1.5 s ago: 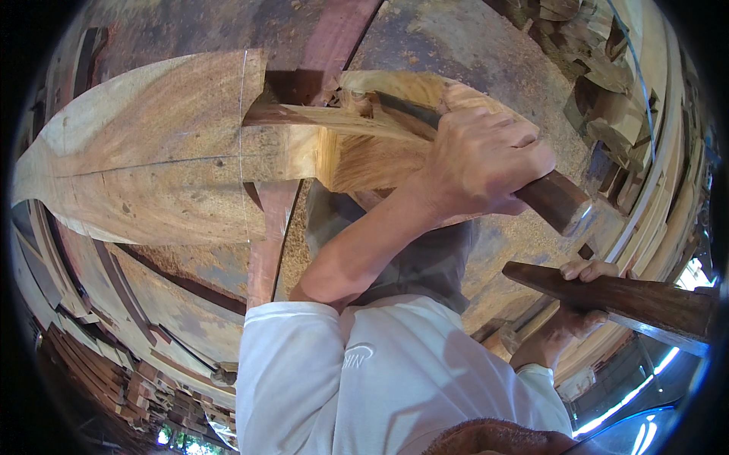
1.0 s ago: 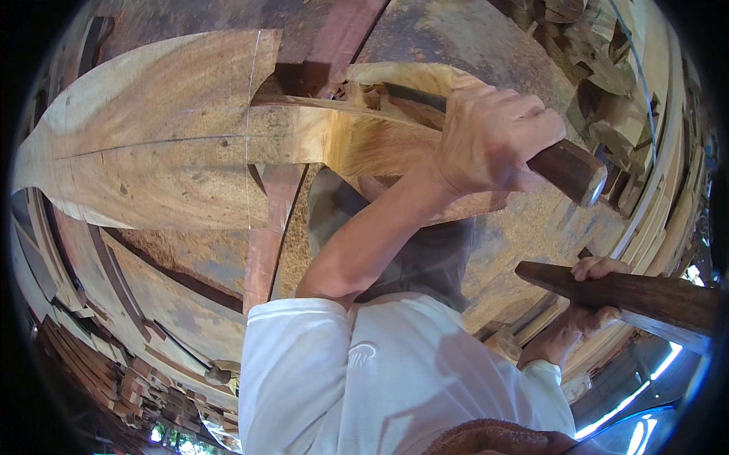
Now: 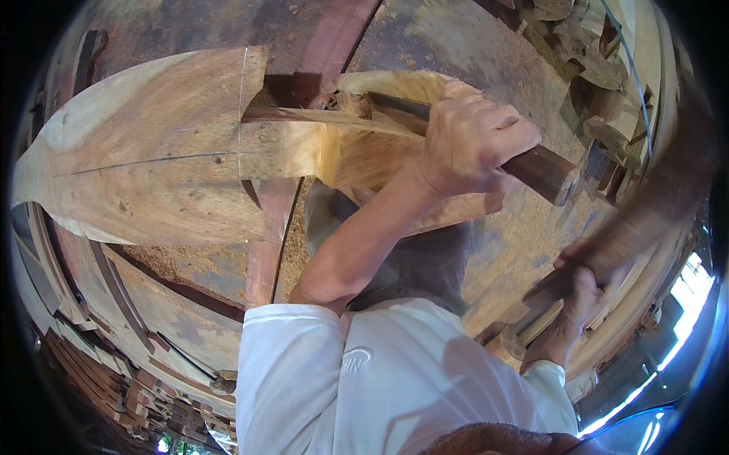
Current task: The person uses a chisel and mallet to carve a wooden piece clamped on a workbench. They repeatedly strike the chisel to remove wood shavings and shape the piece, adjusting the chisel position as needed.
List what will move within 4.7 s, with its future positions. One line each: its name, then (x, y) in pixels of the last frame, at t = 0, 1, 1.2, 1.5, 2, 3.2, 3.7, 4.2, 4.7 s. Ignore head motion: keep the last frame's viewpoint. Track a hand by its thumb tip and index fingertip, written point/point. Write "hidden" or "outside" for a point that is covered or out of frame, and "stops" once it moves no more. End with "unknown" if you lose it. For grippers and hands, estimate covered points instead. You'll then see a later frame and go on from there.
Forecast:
chisel with dark wooden handle: (532, 169) (517, 166) (510, 157) (510, 160) (503, 165) (502, 142) (502, 146) (503, 165) (516, 179)
club-shaped wooden mallet: (638, 216) (601, 216) (628, 269) (582, 167) (613, 201) (613, 302) (617, 299) (636, 268) (635, 227)
left hand: (521, 180)/(522, 140) (504, 166)/(510, 138) (499, 164)/(506, 129) (498, 162)/(505, 138) (508, 152)/(494, 134) (483, 145)/(495, 116) (486, 143)/(496, 122) (517, 157)/(493, 140) (510, 169)/(499, 146)
right hand: (578, 272)/(598, 241) (555, 255)/(575, 235) (590, 283)/(598, 257) (566, 250)/(582, 234) (545, 261)/(571, 236) (632, 319)/(629, 269) (580, 302)/(605, 252) (619, 291)/(620, 246) (558, 274)/(579, 236)

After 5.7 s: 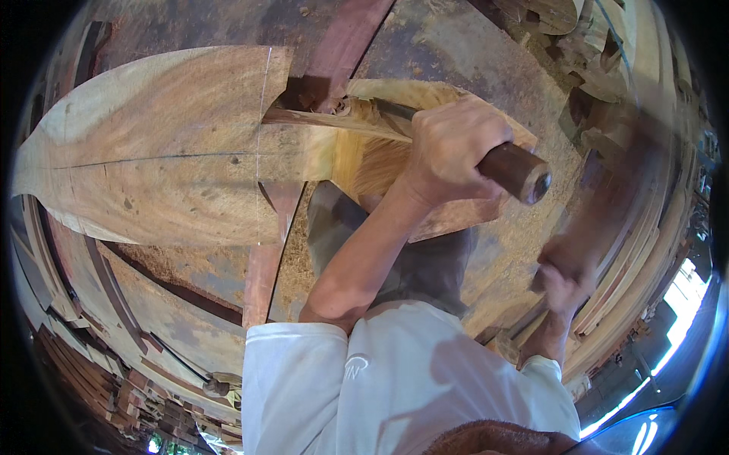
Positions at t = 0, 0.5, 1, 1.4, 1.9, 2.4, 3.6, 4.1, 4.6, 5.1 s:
chisel with dark wooden handle: (507, 167) (511, 150) (515, 139) (510, 139) (507, 137) (495, 132) (479, 129) (479, 120) (540, 196) (518, 143)
club-shaped wooden mallet: (606, 205) (602, 162) (622, 265) (622, 278) (618, 276) (549, 142) (528, 134) (570, 141) (629, 275) (586, 142)
left hand: (507, 161)/(498, 140) (505, 154)/(502, 129) (508, 142)/(503, 123) (497, 145)/(498, 118) (499, 138)/(498, 120) (490, 134)/(491, 115) (475, 132)/(477, 111) (475, 127)/(478, 106) (519, 182)/(525, 160) (519, 135)/(503, 120)
right hand: (549, 270)/(578, 230) (558, 246)/(583, 214) (581, 271)/(588, 231) (601, 286)/(599, 238) (590, 276)/(601, 241) (536, 231)/(566, 203) (520, 237)/(552, 200) (530, 230)/(553, 205) (594, 301)/(609, 230) (550, 245)/(571, 214)

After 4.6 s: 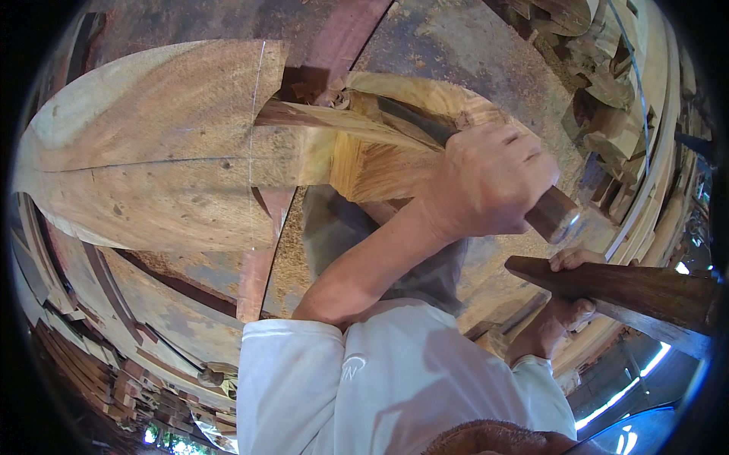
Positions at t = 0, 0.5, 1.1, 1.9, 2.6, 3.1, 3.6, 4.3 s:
chisel with dark wooden handle: (546, 210) (528, 155) (512, 153) (519, 150) (520, 154) (514, 152) (505, 148) (500, 142)
club-shaped wooden mallet: (627, 293) (593, 154) (631, 262) (586, 171) (621, 299) (566, 149) (606, 169) (553, 139)
left hand: (525, 194)/(533, 174) (528, 146)/(514, 131) (514, 149)/(503, 132) (523, 146)/(506, 128) (525, 148)/(509, 133) (512, 148)/(507, 138) (506, 136)/(497, 129) (495, 136)/(496, 124)
right hand: (590, 318)/(610, 246) (550, 255)/(573, 224) (556, 278)/(587, 226) (560, 265)/(576, 223) (571, 289)/(587, 241) (533, 247)/(570, 217) (550, 248)/(577, 218) (526, 238)/(559, 208)

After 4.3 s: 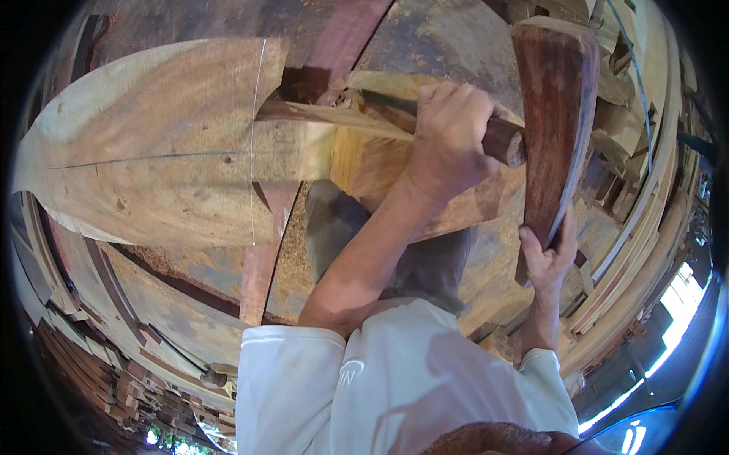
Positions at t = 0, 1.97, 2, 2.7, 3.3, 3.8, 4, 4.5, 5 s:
chisel with dark wooden handle: (499, 139) (467, 144) (466, 145) (490, 125) (463, 113) (475, 100) (486, 93) (480, 90) (473, 117)
club-shaped wooden mallet: (554, 136) (654, 237) (655, 241) (649, 211) (650, 234) (552, 106) (635, 205) (581, 123) (554, 123)
left hand: (494, 133)/(495, 121) (479, 127)/(463, 115) (479, 132)/(461, 116) (490, 117)/(481, 102) (471, 117)/(454, 91) (476, 98)/(463, 76) (488, 97)/(473, 71) (486, 97)/(471, 76) (481, 117)/(466, 93)
right hand: (528, 238)/(561, 206) (534, 274)/(561, 225) (533, 271)/(561, 224) (570, 252)/(585, 217) (545, 254)/(568, 219) (540, 222)/(569, 171) (559, 236)/(581, 188) (545, 222)/(564, 183) (542, 237)/(567, 203)

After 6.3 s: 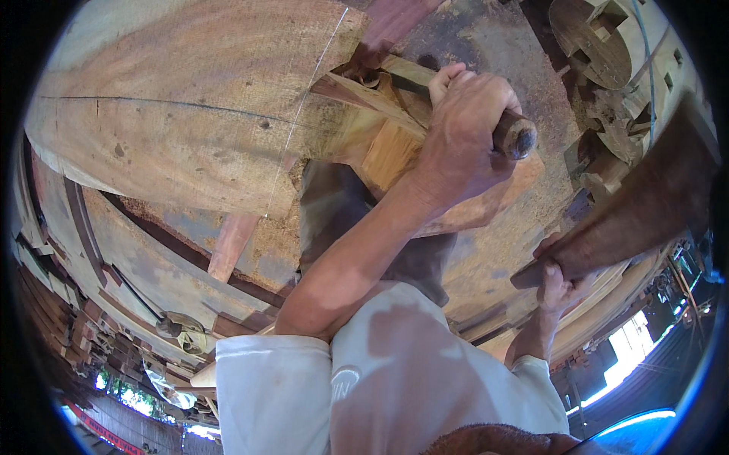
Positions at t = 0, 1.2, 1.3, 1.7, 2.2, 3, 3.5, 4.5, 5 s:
chisel with dark wooden handle: (509, 132) (509, 130) (498, 125) (499, 117) (519, 113) (516, 106) (523, 123) (546, 193) (549, 206)
club-shaped wooden mallet: (624, 218) (584, 168) (620, 189) (553, 161) (614, 182) (566, 158) (585, 169) (571, 206) (612, 235)
left hand: (513, 134)/(511, 117) (512, 129)/(510, 113) (507, 125)/(504, 109) (511, 118)/(507, 94) (525, 123)/(518, 98) (516, 111)/(517, 95) (531, 123)/(526, 111) (554, 193)/(556, 183) (547, 192)/(557, 183)
right hand: (541, 264)/(570, 233) (531, 261)/(568, 226) (533, 267)/(569, 230) (531, 260)/(567, 218) (541, 246)/(570, 211) (532, 235)/(564, 202) (532, 247)/(564, 216) (538, 289)/(575, 264) (559, 290)/(586, 269)

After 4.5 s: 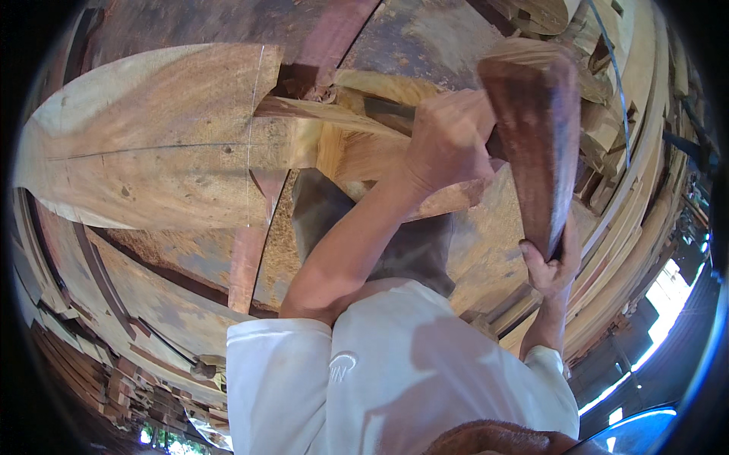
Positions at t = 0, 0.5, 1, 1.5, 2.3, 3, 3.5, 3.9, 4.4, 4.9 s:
chisel with dark wooden handle: (490, 141) (502, 155) (471, 129) (420, 110) (481, 139) (503, 176) (497, 188) (507, 179) (486, 164) (484, 160)
club-shaped wooden mallet: (539, 154) (593, 169) (650, 259) (648, 219) (593, 258) (553, 178) (626, 291) (614, 341) (602, 359) (624, 304)
left hand: (501, 140)/(493, 127) (498, 143)/(499, 129) (477, 137)/(480, 114) (452, 109)/(429, 107) (472, 139)/(480, 122) (498, 168)/(492, 158) (564, 253)/(560, 244) (588, 253)/(585, 244) (574, 233)/(580, 227) (579, 227)/(579, 217)
right hand: (530, 248)/(562, 211) (554, 243)/(578, 214) (587, 278)/(587, 241) (545, 253)/(589, 217) (556, 250)/(567, 204) (524, 231)/(548, 209) (607, 302)/(618, 280) (620, 363)/(644, 322) (597, 364)/(613, 323) (579, 333)/(604, 297)

